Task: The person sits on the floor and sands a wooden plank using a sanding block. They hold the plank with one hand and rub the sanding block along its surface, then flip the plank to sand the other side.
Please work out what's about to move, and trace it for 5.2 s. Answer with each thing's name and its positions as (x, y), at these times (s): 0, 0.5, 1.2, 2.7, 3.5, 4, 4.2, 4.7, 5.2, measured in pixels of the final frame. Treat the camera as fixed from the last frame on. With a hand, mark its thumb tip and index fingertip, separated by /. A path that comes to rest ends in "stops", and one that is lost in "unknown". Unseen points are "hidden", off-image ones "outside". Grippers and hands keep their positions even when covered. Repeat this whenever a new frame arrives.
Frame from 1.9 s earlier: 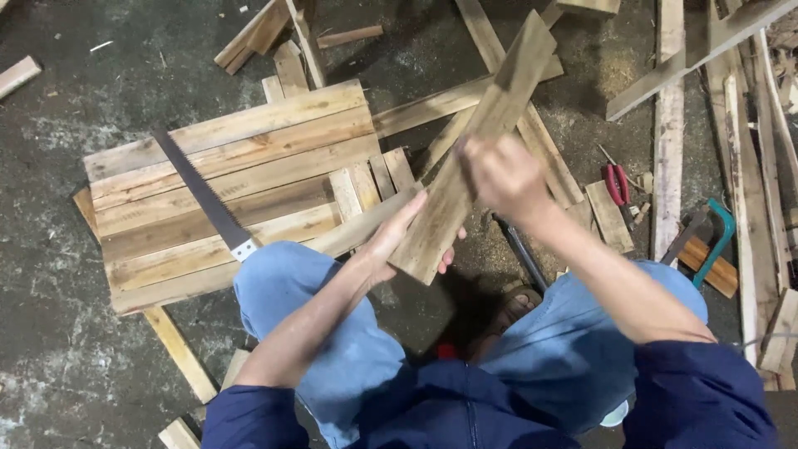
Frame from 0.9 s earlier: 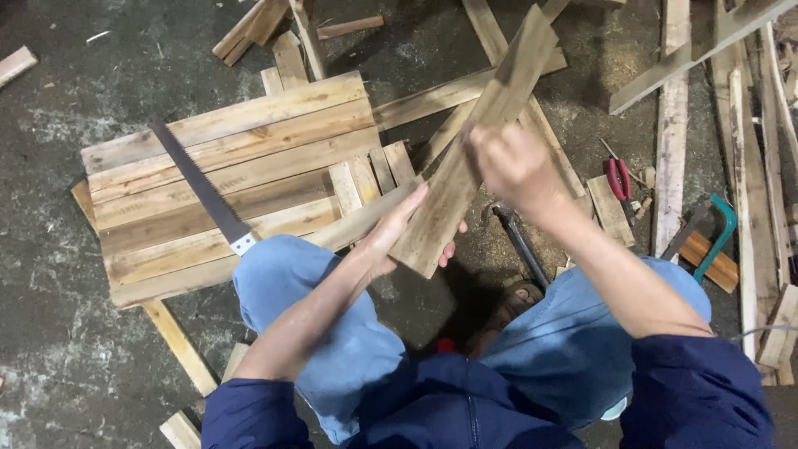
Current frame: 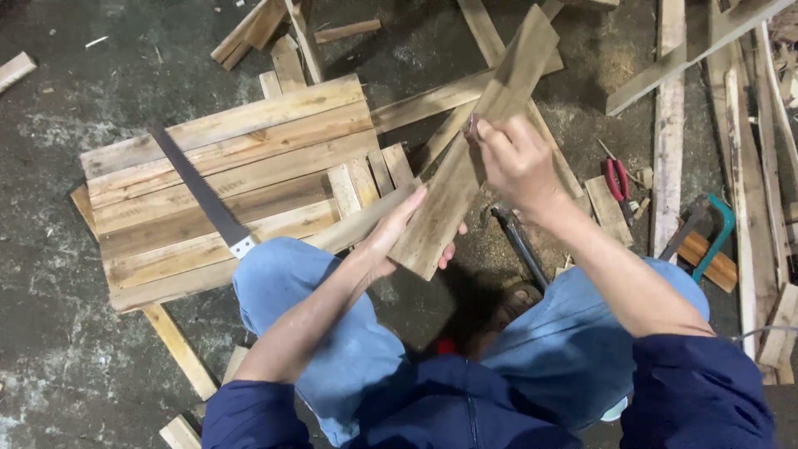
small reddish-brown sanding block: (474, 127) (466, 134) (458, 150) (448, 170) (449, 163) (457, 147) (469, 132) (450, 165) (474, 138)
left hand: (425, 174)/(459, 218) (420, 172)/(460, 219) (421, 174)/(456, 221) (422, 171)/(460, 214) (422, 176)/(456, 220) (425, 178)/(459, 219) (424, 177)/(455, 212) (425, 179)/(457, 201) (434, 202)/(442, 180)
right hand: (484, 128)/(482, 124) (478, 134)/(475, 133) (473, 153)/(470, 151) (460, 173)/(448, 165) (467, 169)/(457, 163) (473, 154)/(465, 145) (484, 137)/(477, 132) (467, 173)/(459, 165) (484, 138)/(490, 142)

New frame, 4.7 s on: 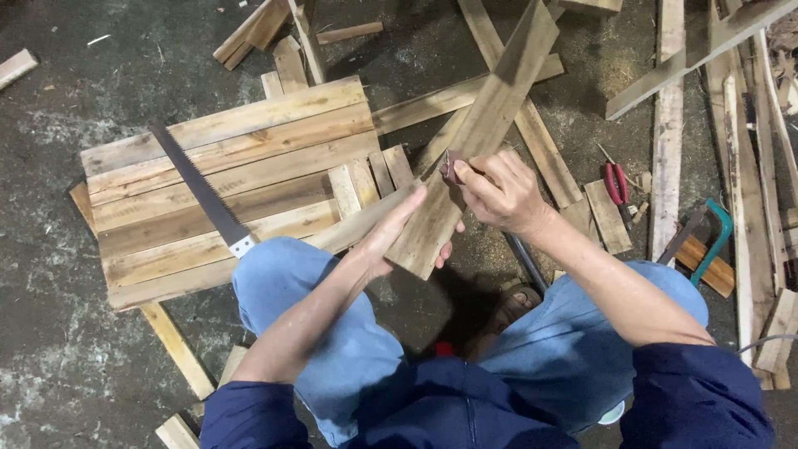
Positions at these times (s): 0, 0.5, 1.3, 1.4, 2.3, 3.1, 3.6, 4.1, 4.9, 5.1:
wide thin brown wooden plank: (473, 140) (473, 142) (472, 138) (472, 137) (471, 138) (467, 128) (465, 127) (467, 133) (481, 126) (483, 128)
small reddish-brown sanding block: (451, 166) (475, 139) (456, 161) (456, 160) (456, 164) (453, 162) (441, 187) (457, 160) (491, 129) (483, 142)
left hand: (427, 180)/(458, 202) (435, 203)/(442, 181) (433, 201)/(433, 181) (434, 201)/(432, 182) (444, 209)/(438, 177) (443, 224)/(446, 173) (437, 224)/(442, 189) (439, 224)/(440, 179) (447, 232)/(453, 182) (446, 233)/(451, 182)
right hand: (468, 174)/(460, 166) (485, 139)/(491, 144) (464, 172)/(463, 159) (463, 171)/(464, 155) (470, 165)/(461, 156) (465, 162)/(465, 165) (450, 192)/(444, 187) (469, 160)/(467, 163) (497, 126)/(500, 131) (492, 140)/(494, 149)

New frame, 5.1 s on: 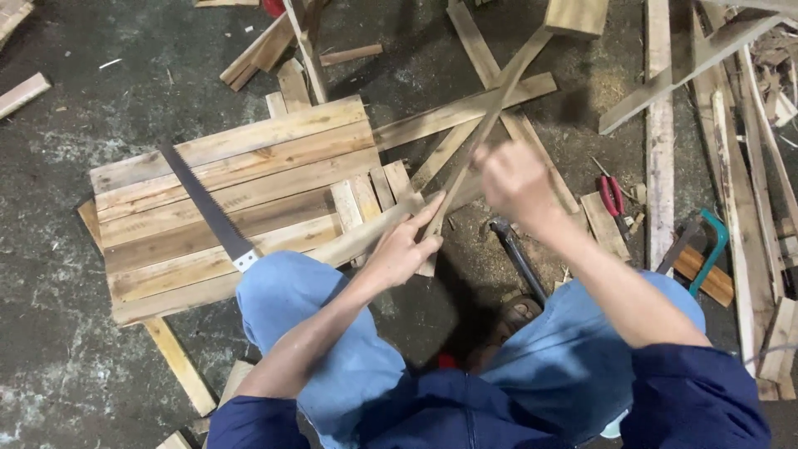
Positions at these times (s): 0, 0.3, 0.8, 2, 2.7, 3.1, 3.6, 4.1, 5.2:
wide thin brown wooden plank: (476, 142) (483, 153) (472, 147) (456, 136) (463, 131) (458, 135) (462, 137) (467, 132) (452, 129)
small reddish-brown sanding block: (478, 156) (508, 122) (456, 185) (437, 200) (422, 234) (435, 194) (426, 213) (426, 224) (430, 227)
left hand: (443, 242)/(447, 194) (448, 248)/(454, 202) (441, 238)/(444, 196) (414, 182)/(431, 199) (423, 183)/(421, 183) (416, 179)/(432, 192) (416, 181)/(423, 194) (419, 179)/(432, 197) (411, 179)/(431, 196)
right hand: (486, 154)/(488, 163) (510, 132)/(513, 128) (473, 194)/(463, 194) (445, 192)/(450, 198) (432, 236)/(419, 229) (447, 195)/(438, 189) (435, 209)/(428, 206) (437, 230)/(428, 224) (441, 236)/(433, 226)

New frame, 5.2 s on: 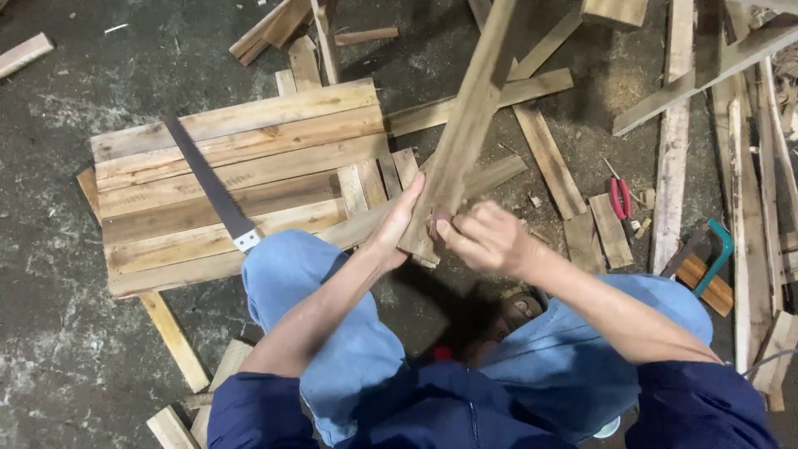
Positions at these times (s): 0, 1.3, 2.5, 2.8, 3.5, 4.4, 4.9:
wide thin brown wooden plank: (466, 126) (469, 130) (469, 151) (480, 158) (479, 160) (479, 158) (473, 159)
small reddish-brown sanding block: (438, 223) (440, 212) (477, 179) (516, 141) (509, 150) (525, 137) (506, 148)
left hand: (422, 174)/(440, 192) (425, 170)/(436, 179) (419, 179)/(455, 216) (426, 190)/(458, 213) (443, 229)/(439, 196) stops
right hand: (448, 233)/(441, 222) (446, 209)/(433, 206) (488, 182)/(485, 182) (524, 146)/(519, 141) (522, 152)/(517, 152) (523, 135)/(534, 123) (507, 144)/(513, 138)

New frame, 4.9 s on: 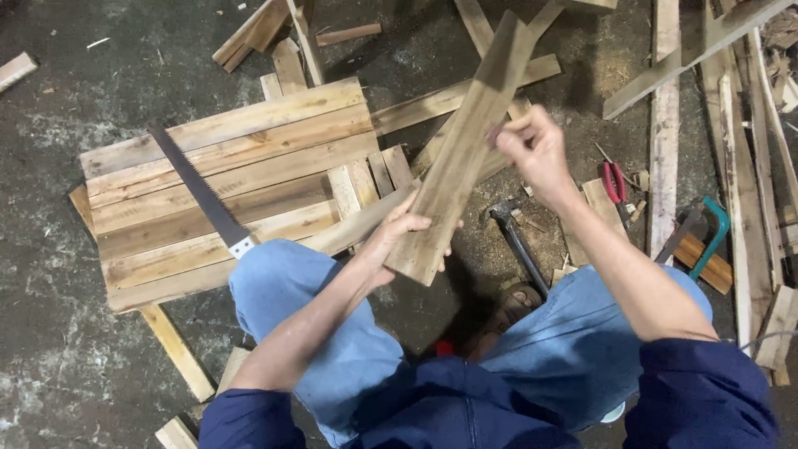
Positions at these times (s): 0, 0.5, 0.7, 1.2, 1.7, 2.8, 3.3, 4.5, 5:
small reddish-brown sanding block: (497, 136) (503, 128) (491, 147) (473, 169) (494, 145) (476, 150) (478, 151) (476, 156) (489, 141)
right hand: (498, 132)/(504, 125) (503, 126)/(511, 118) (487, 147)/(493, 139) (474, 173)/(478, 165) (489, 144)/(491, 136) (494, 157)/(486, 141) (494, 155)/(489, 149) (487, 162)/(485, 156) (499, 150)/(500, 146)

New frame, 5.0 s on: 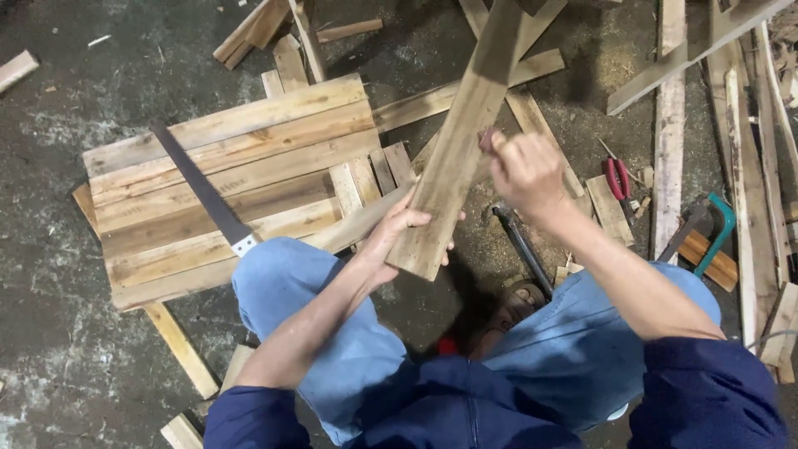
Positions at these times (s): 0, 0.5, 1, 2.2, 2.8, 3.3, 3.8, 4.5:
wide thin brown wooden plank: (464, 135) (464, 134) (463, 134) (463, 135) (464, 139) (467, 139) (469, 137) (469, 152)
small reddish-brown sanding block: (490, 138) (491, 138) (482, 152) (488, 135) (488, 137) (497, 135) (485, 156) (498, 123)
right hand: (500, 148)/(501, 143) (502, 147)/(502, 141) (492, 154)/(493, 151) (502, 144)/(498, 137) (501, 145)/(497, 137) (507, 141)/(504, 135) (495, 159)/(489, 153) (511, 132)/(506, 124)

